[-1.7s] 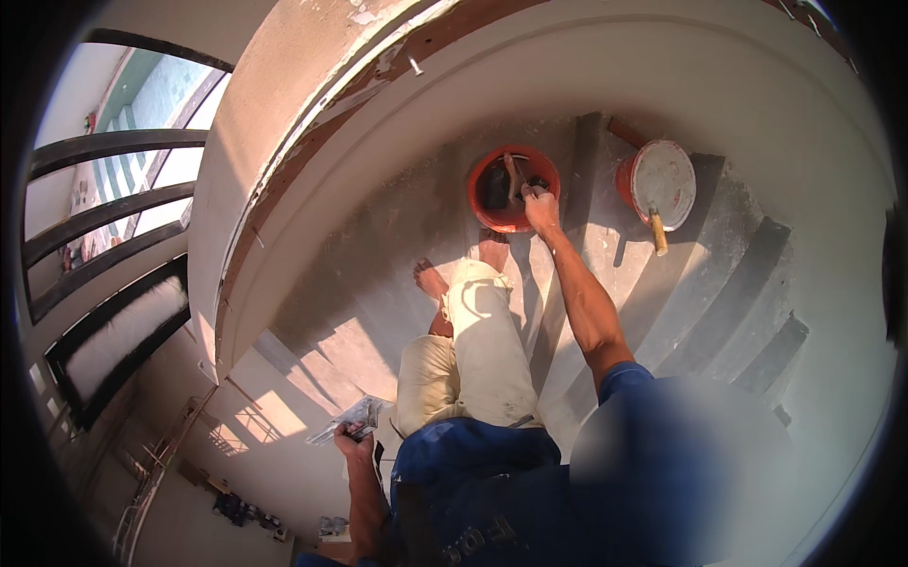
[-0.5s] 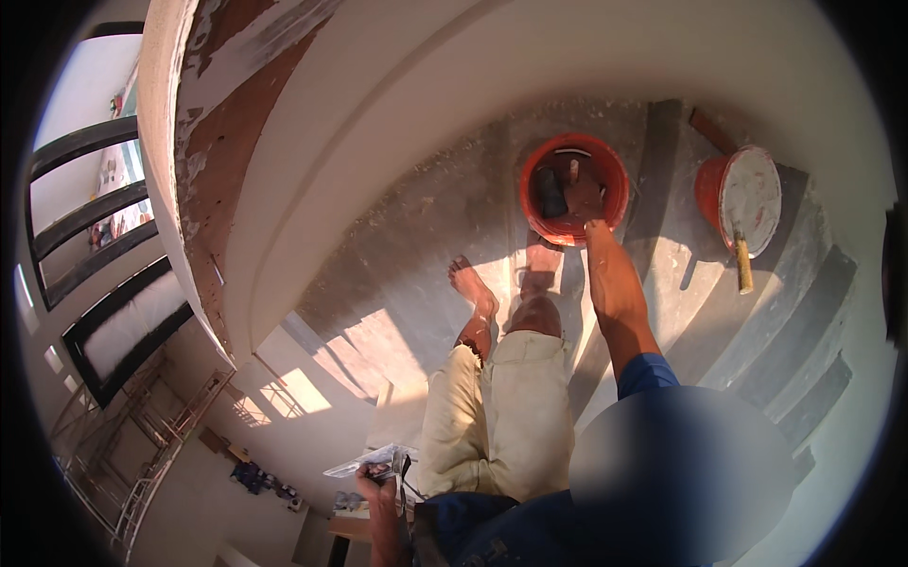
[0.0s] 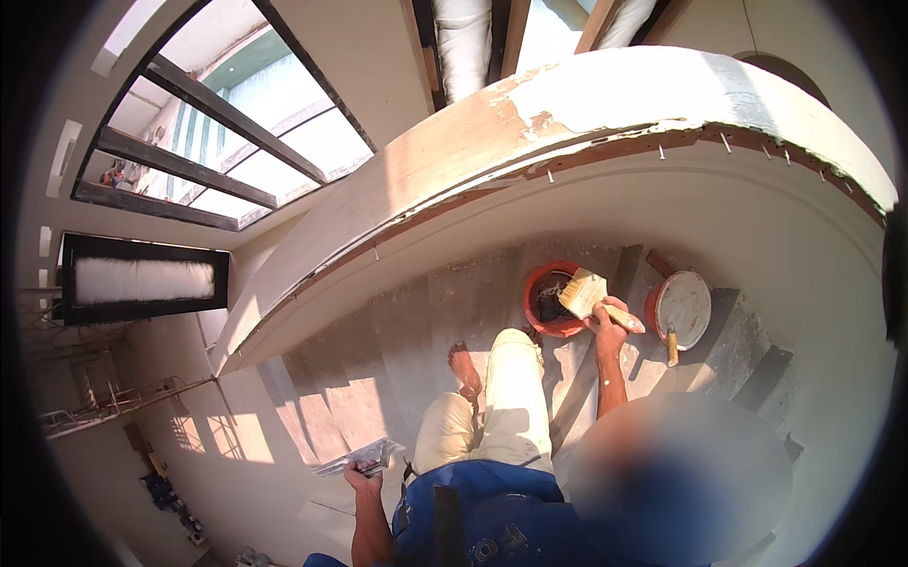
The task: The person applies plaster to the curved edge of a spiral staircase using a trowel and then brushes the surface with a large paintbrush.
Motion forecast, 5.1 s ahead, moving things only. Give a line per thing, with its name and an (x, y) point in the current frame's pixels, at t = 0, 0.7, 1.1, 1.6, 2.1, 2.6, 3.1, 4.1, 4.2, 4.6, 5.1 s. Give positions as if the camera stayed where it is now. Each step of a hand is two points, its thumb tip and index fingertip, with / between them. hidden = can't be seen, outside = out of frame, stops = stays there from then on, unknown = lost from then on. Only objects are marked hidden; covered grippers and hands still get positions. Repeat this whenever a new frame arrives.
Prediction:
wide wooden-handled paintbrush: (592, 299) (354, 193) (483, 103) (332, 195) (360, 172) (258, 248) (299, 228) (282, 247) (261, 263) (294, 220) (266, 243)
long metal plastering trowel: (359, 458) (373, 450) (401, 469) (377, 449) (382, 446) (444, 476) (456, 468) (524, 451) (505, 454) (491, 464) (495, 455)
left hand: (352, 459)/(354, 464) (369, 458)/(372, 459) (395, 469)/(395, 463) (373, 454)/(375, 455) (378, 451)/(380, 453) (441, 485)/(443, 483) (458, 477)/(462, 475) (521, 457)/(515, 453) (504, 461)/(498, 456) (492, 468)/(486, 463) (497, 462)/(490, 457)
right hand: (598, 305)/(606, 299) (358, 178)/(360, 166) (479, 84)/(483, 66) (340, 187)/(341, 177) (375, 174)/(370, 156) (262, 244)/(261, 243) (306, 225)/(298, 229) (278, 241)/(276, 249) (259, 256)/(258, 258) (304, 205)/(301, 212) (270, 241)/(264, 242)

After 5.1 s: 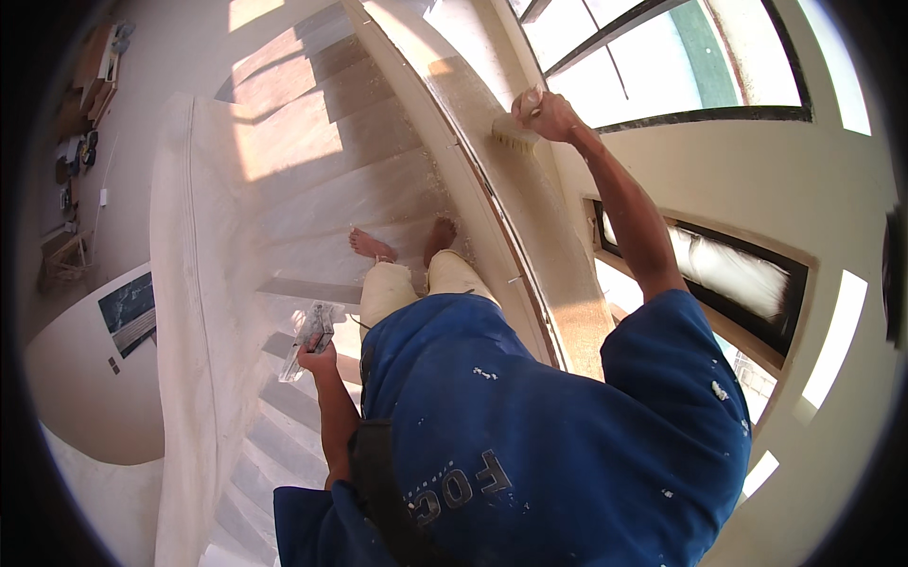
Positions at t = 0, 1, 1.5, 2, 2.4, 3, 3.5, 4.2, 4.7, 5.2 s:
wide wooden-handled paintbrush: (521, 120) (552, 204) (481, 110) (529, 141) (508, 154) (650, 361) (561, 285) (570, 209) (455, 60) (515, 322)
long metal plastering trowel: (308, 340) (318, 344) (316, 355) (317, 348) (305, 330) (290, 269) (280, 237) (265, 248) (277, 164) (293, 127)
left hand: (303, 345)/(304, 334) (310, 348)/(312, 339) (312, 355)/(312, 344) (312, 349)/(313, 341) (299, 335)/(300, 332) (282, 266)/(288, 264) (271, 234)/(275, 233) (258, 248)/(262, 245) (269, 162)/(272, 161) (294, 122)/(304, 123)
right hand: (523, 125)/(522, 116) (555, 196)/(548, 190) (487, 105)/(490, 99) (536, 137)/(533, 131) (525, 160)/(524, 163) (652, 368)/(650, 365) (564, 294)/(566, 287) (565, 210)/(578, 211) (460, 59)/(466, 58) (512, 325)/(516, 329)

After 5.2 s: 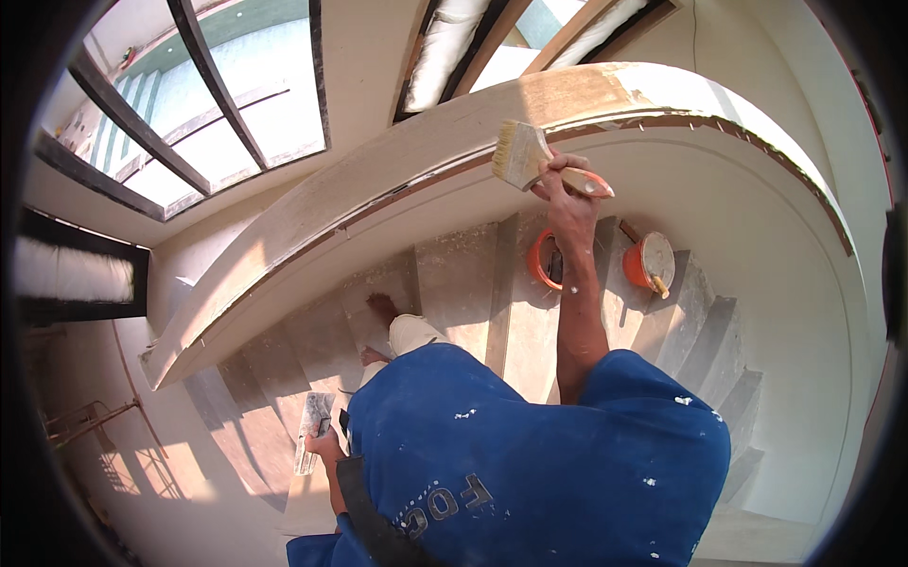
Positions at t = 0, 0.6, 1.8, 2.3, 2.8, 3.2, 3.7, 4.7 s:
wide wooden-handled paintbrush: (536, 162) (648, 329) (624, 191) (363, 169) (269, 214) (490, 94) (184, 284) (445, 112)
long metal plastering trowel: (314, 431) (288, 389) (271, 401) (303, 393) (317, 440) (280, 399) (312, 429) (276, 387)
left hand: (309, 430)/(310, 418) (281, 382)/(287, 377) (266, 401)/(266, 405) (296, 395)/(293, 384) (313, 440)/(311, 434) (277, 401)/(277, 392) (306, 432)/(305, 423) (269, 389)/(271, 379)
right hand: (541, 164)/(543, 161) (582, 323)/(586, 320) (600, 260)/(604, 261) (396, 193)/(398, 184) (336, 186)/(340, 180) (496, 95)/(502, 91) (227, 258)/(226, 251) (473, 107)/(473, 98)

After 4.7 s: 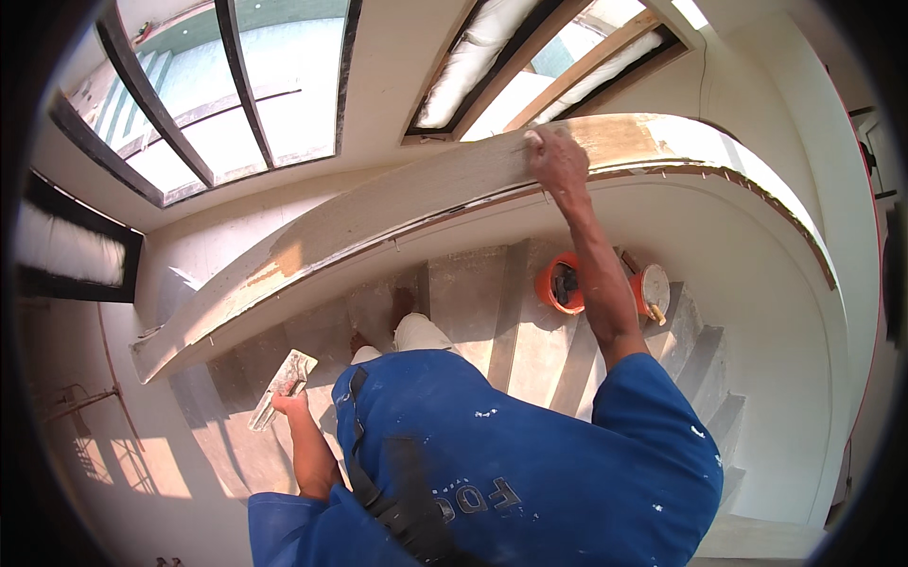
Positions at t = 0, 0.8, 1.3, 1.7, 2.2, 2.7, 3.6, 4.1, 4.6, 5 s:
wide wooden-handled paintbrush: (536, 146) (593, 142) (589, 238) (617, 310) (595, 296) (560, 278) stops
long metal plastering trowel: (282, 388) (223, 388) (225, 252) (274, 179) (362, 143) (399, 109) (501, 128) (624, 138) (693, 140) (717, 152)
left hand: (275, 390)/(277, 380) (219, 389)/(226, 386) (208, 259)/(215, 268) (253, 183)/(263, 186) (348, 141)/(353, 154) (382, 104)/(388, 117) (487, 121)/(509, 127) (619, 141)/(624, 152) (711, 157)/(689, 166) (632, 110)/(613, 104)
right hand: (536, 141)/(536, 132) (597, 135)/(598, 128) (609, 244)/(611, 240) (626, 314)/(623, 317) (609, 306)/(601, 306) (573, 285)/(557, 290) (502, 371)/(499, 373) (632, 256)/(643, 248) (688, 190)/(699, 177) (727, 153)/(727, 170)

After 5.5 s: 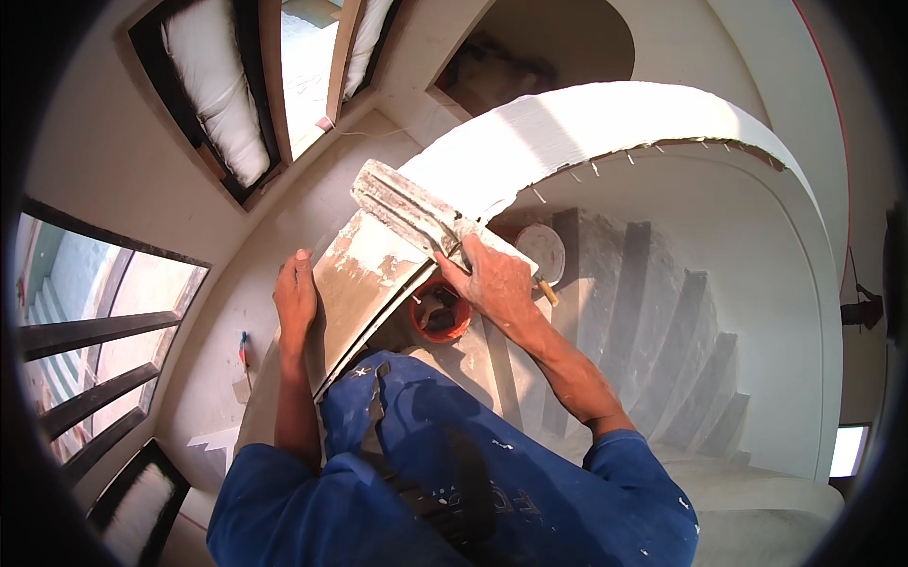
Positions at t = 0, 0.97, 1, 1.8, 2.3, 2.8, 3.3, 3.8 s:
long metal plastering trowel: (440, 227) (549, 158) (569, 143) (613, 148) (471, 272) (552, 348) (490, 350) (444, 338)
left hand: (299, 254)/(306, 254) (292, 257)/(301, 259) (290, 257)/(300, 259) (280, 248)/(297, 259) (291, 240)/(289, 234) (492, 309)/(479, 320) (477, 365)/(464, 364) (442, 357)/(434, 352)
right hand: (445, 253)/(477, 252) (565, 188)/(589, 196) (586, 174)/(607, 185) (622, 140)/(628, 152) (488, 306)/(498, 302) (527, 381)/(543, 365) (508, 402)/(510, 392) (533, 286)/(541, 287)

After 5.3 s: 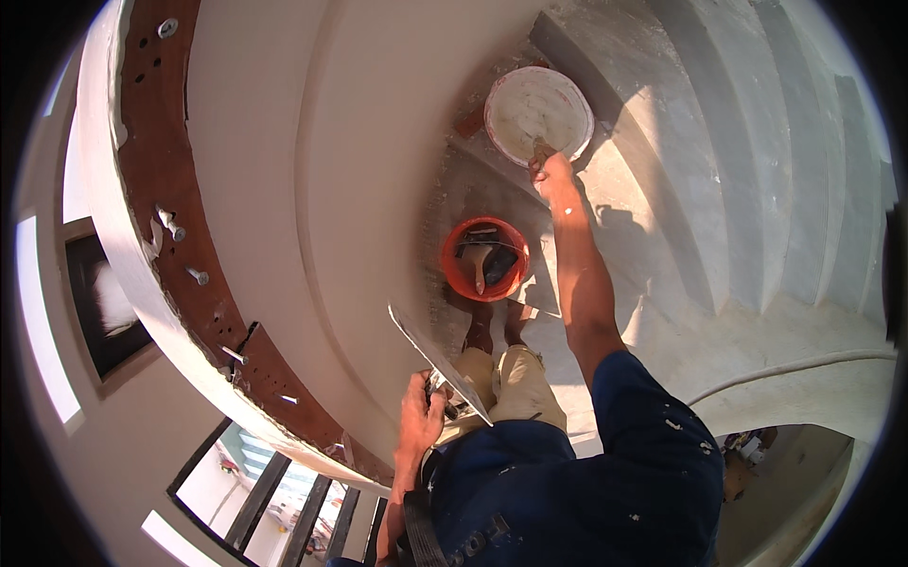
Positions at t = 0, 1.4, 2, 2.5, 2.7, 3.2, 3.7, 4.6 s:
long metal plastering trowel: (440, 366) (533, 390) (426, 422) (374, 447) (395, 446) (435, 452) (456, 433) (405, 494)
putty knife with yellow wooden handle: (541, 153) (628, 326) (571, 165) (552, 175) stops
left hand: (437, 388)/(435, 375) (488, 388)/(529, 355) (423, 443)/(428, 412) (379, 453)/(377, 429) (406, 455)/(402, 430) (439, 491)/(426, 464) (406, 485)/(399, 484) (409, 490)/(413, 484)
right hand: (541, 148)/(537, 147) (619, 337)/(653, 341) (571, 185)/(569, 177) (523, 478)/(513, 489) (491, 493)/(462, 503) (501, 441)/(483, 437) (499, 440)/(484, 437) (431, 505)/(434, 494)

